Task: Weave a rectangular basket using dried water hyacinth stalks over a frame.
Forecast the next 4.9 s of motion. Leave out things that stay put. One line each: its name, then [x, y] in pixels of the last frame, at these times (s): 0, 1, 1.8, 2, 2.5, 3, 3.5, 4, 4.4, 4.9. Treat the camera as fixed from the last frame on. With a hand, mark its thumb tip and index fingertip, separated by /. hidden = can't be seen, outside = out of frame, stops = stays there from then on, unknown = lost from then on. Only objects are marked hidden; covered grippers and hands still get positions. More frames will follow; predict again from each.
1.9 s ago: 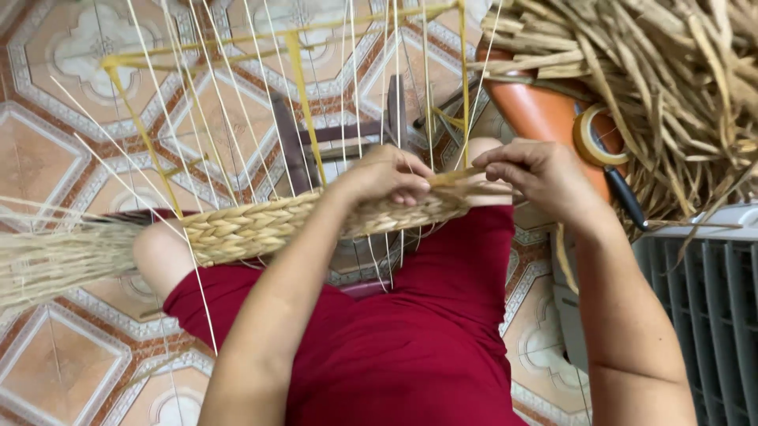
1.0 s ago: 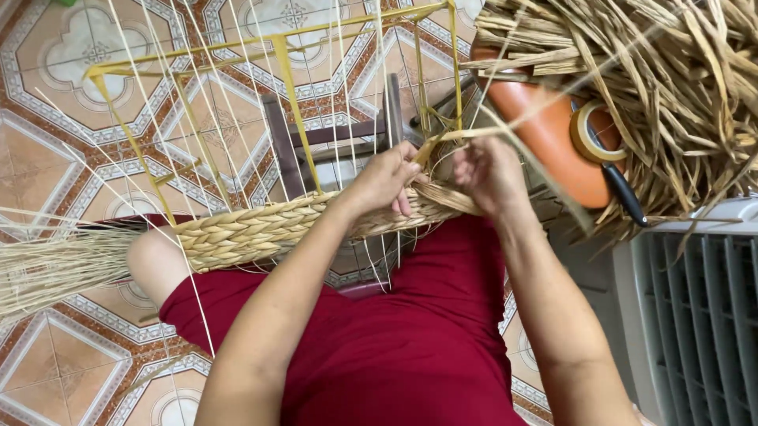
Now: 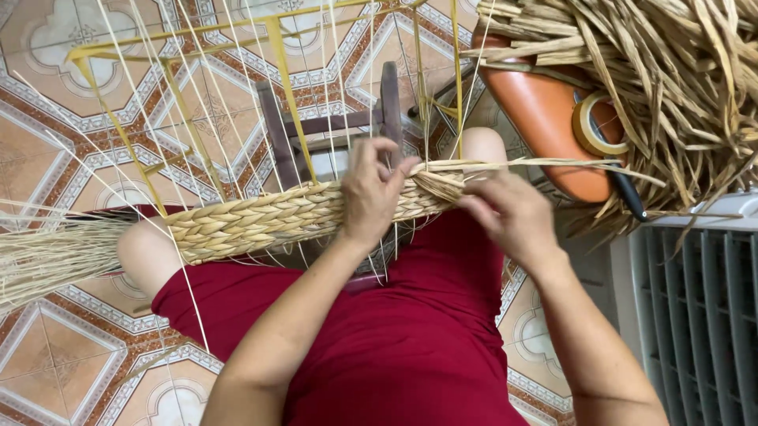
wide dried hyacinth strand: [545, 163] [545, 163] [488, 192] [500, 193] [580, 219] [496, 87] [464, 92] [458, 124] [497, 196] [497, 196]
long dried hyacinth strand: [456, 193] [520, 145] [477, 162] [474, 165] [485, 163] [482, 182] [479, 201] stops
left hand: [411, 156]/[396, 151] [427, 165]/[426, 156] [452, 151]/[454, 155] [440, 141]/[442, 144] [443, 138]/[443, 135] [459, 155]/[448, 157] [451, 140]/[443, 154] [427, 125]/[431, 116] [271, 185]/[268, 163] [101, 306]/[99, 294]
right hand: [476, 188]/[480, 178] [447, 143]/[451, 137] [486, 164]/[491, 157] [486, 166]/[492, 168] [473, 189]/[476, 176] [472, 145]/[477, 138] [468, 138]/[465, 121] [487, 139]/[478, 131] [540, 126]/[535, 128] [645, 130]/[628, 148]

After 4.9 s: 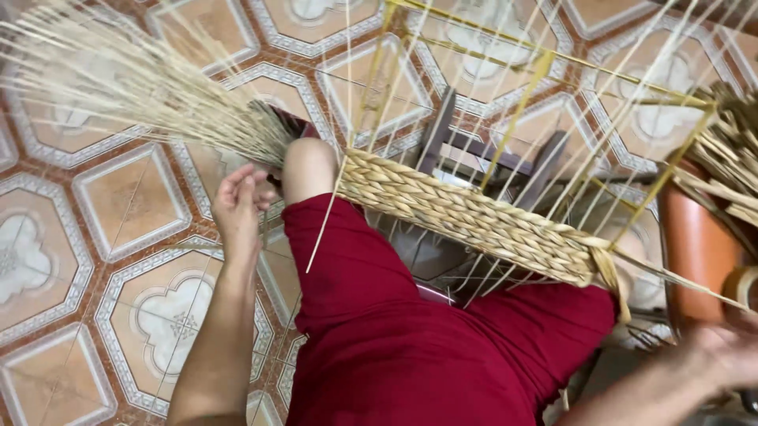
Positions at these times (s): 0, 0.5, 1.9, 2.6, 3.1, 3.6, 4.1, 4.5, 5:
thin white reed stick: hidden hidden [142, 104] [51, 79] [437, 263] [450, 286] [476, 250] [462, 250] [723, 311]
left hand: [249, 178]/[250, 169] [228, 143]/[224, 132] [162, 86]/[161, 85] [76, 79]/[84, 74] [508, 415]/[540, 403] [457, 170]/[474, 163] [493, 182]/[512, 169] [443, 109]/[464, 110] [500, 153]/[503, 119]
right hand: outside/[754, 321] outside [672, 261]/[672, 258] [578, 234]/[576, 224] [434, 223]/[407, 214] [497, 231]/[485, 218] [473, 241]/[463, 229] [462, 257]/[466, 260] [727, 307]/[719, 311]

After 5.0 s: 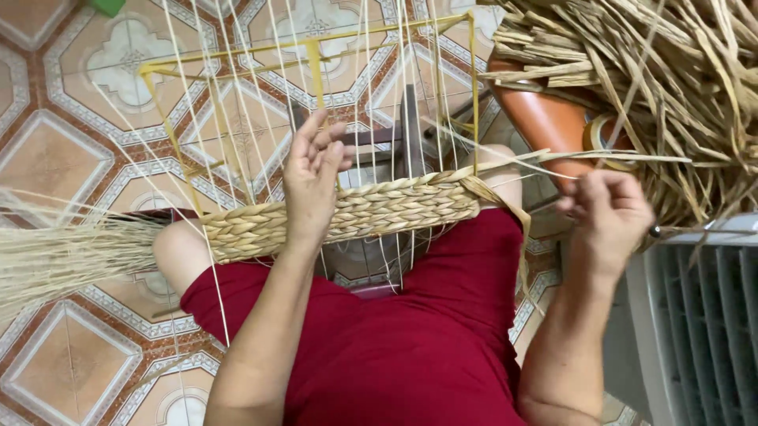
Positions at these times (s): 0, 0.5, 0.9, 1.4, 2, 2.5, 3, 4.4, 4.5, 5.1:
thin white reed stick: [592, 175] [628, 192] [538, 157] [649, 192] [556, 192] [573, 200] [572, 199] [466, 202] [523, 182] [625, 171]
left hand: [336, 142]/[323, 110] [391, 159]/[401, 148] [448, 158]/[458, 150] [485, 196]/[469, 184] [507, 217]/[501, 217] [451, 175]/[441, 180] [437, 170]/[443, 176] [401, 150]/[408, 163] [339, 132]/[353, 146] [371, 264]/[365, 248]
right hand: [593, 170]/[589, 177] [625, 195]/[624, 199] [535, 164]/[537, 169] [647, 190]/[645, 199] [547, 190]/[546, 194] [569, 197]/[569, 205] [566, 201]/[567, 206] [467, 211]/[468, 213] [522, 192]/[520, 196] [622, 168]/[618, 176]

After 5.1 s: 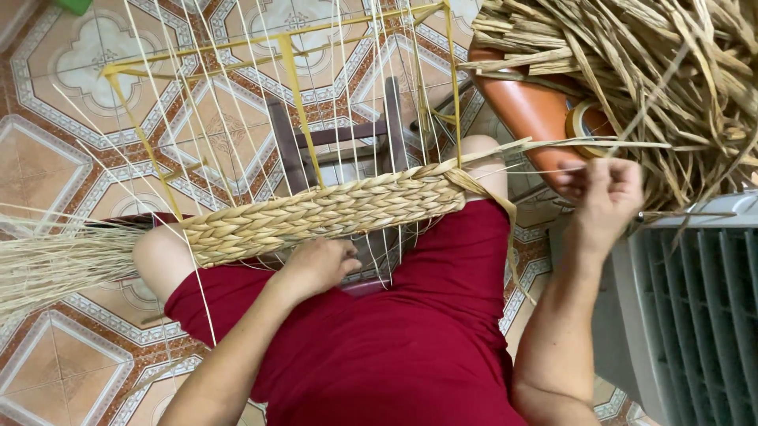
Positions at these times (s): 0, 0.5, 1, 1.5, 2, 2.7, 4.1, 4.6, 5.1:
thin white reed stick: [604, 160] [474, 154] hidden hidden hidden hidden hidden hidden hidden
long dried hyacinth strand: [509, 211] [498, 200] [487, 190] [476, 181] [464, 166] [441, 112] [421, 157] [348, 238] [373, 257]
left hand: [357, 265]/[350, 249] [460, 154]/[489, 135] [461, 149]/[478, 125] [475, 146]/[462, 147] [455, 134]/[438, 158] [438, 150]/[439, 141] [401, 174]/[401, 173] [338, 251]/[340, 273] [426, 172]/[436, 168]
right hand: [601, 157]/[598, 165] [468, 158]/[469, 163] [473, 163]/[476, 132] [481, 176]/[484, 168] [472, 159]/[478, 153] [467, 159]/[460, 133] [459, 161]/[462, 150] [462, 161]/[456, 141] [448, 156]/[453, 154]

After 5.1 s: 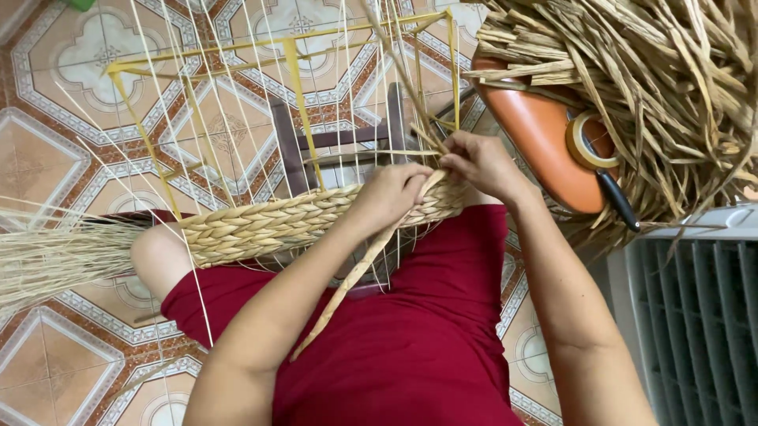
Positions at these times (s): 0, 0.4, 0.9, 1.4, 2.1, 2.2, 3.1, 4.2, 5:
long dried hyacinth strand: [367, 260] [380, 252] [415, 189] [408, 173] hidden hidden [365, 181] [293, 185] [372, 197]
left hand: [422, 177]/[432, 172] [437, 141]/[438, 154] [397, 171]/[401, 169] [400, 186]/[400, 181] [429, 132]/[437, 144] [433, 150]/[436, 155] [345, 169]/[322, 167] [393, 163]/[397, 161] [363, 189]/[356, 188]
right hand: [445, 161]/[449, 159] [446, 150]/[440, 149] [438, 157]/[443, 156] [435, 166]/[434, 152] [434, 156]/[431, 152] [430, 159]/[427, 155] [430, 154]/[434, 152] [421, 162]/[423, 162] [410, 161]/[413, 157]

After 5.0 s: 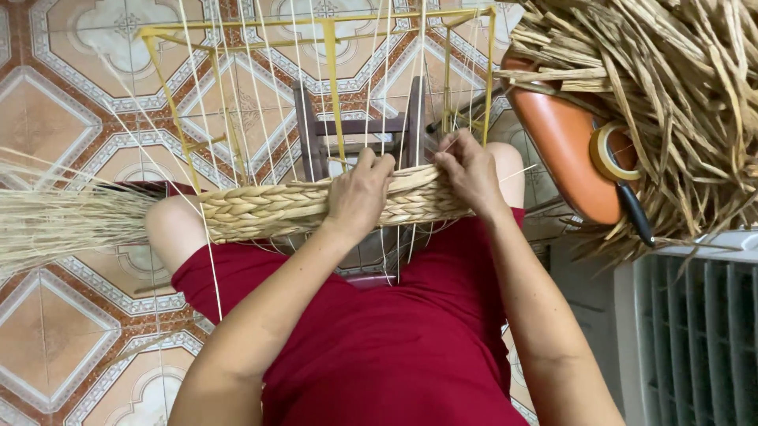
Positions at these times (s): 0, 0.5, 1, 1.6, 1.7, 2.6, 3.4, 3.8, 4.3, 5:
partly woven basket on yellow frame: [341, 201] [357, 198] [357, 198] [357, 198] [357, 198] [345, 197] [352, 202] stops
long dried hyacinth strand: [409, 180] [377, 189] [377, 189] [377, 189] [377, 189] hidden hidden hidden hidden hidden
dried hyacinth stalk: hidden hidden [623, 104] [452, 226] [438, 228] [313, 168] [358, 161] [355, 157] [334, 169] [342, 170]
left hand: [390, 176]/[384, 174] [285, 193]/[291, 183] [311, 202]/[317, 193] [473, 181]/[484, 174] [459, 166]/[473, 156] [430, 163]/[436, 159] [440, 174]/[433, 171] [418, 181]/[424, 168] [429, 153]/[420, 140] [433, 131]/[430, 146]
right hand: [440, 154]/[444, 150] [552, 137]/[547, 129] [620, 119]/[633, 126] [435, 290]/[449, 285] [425, 301]/[439, 297] [454, 156]/[459, 154] [457, 177]/[462, 172] [449, 144]/[457, 147] [430, 164]/[434, 157] [447, 149]/[444, 146]

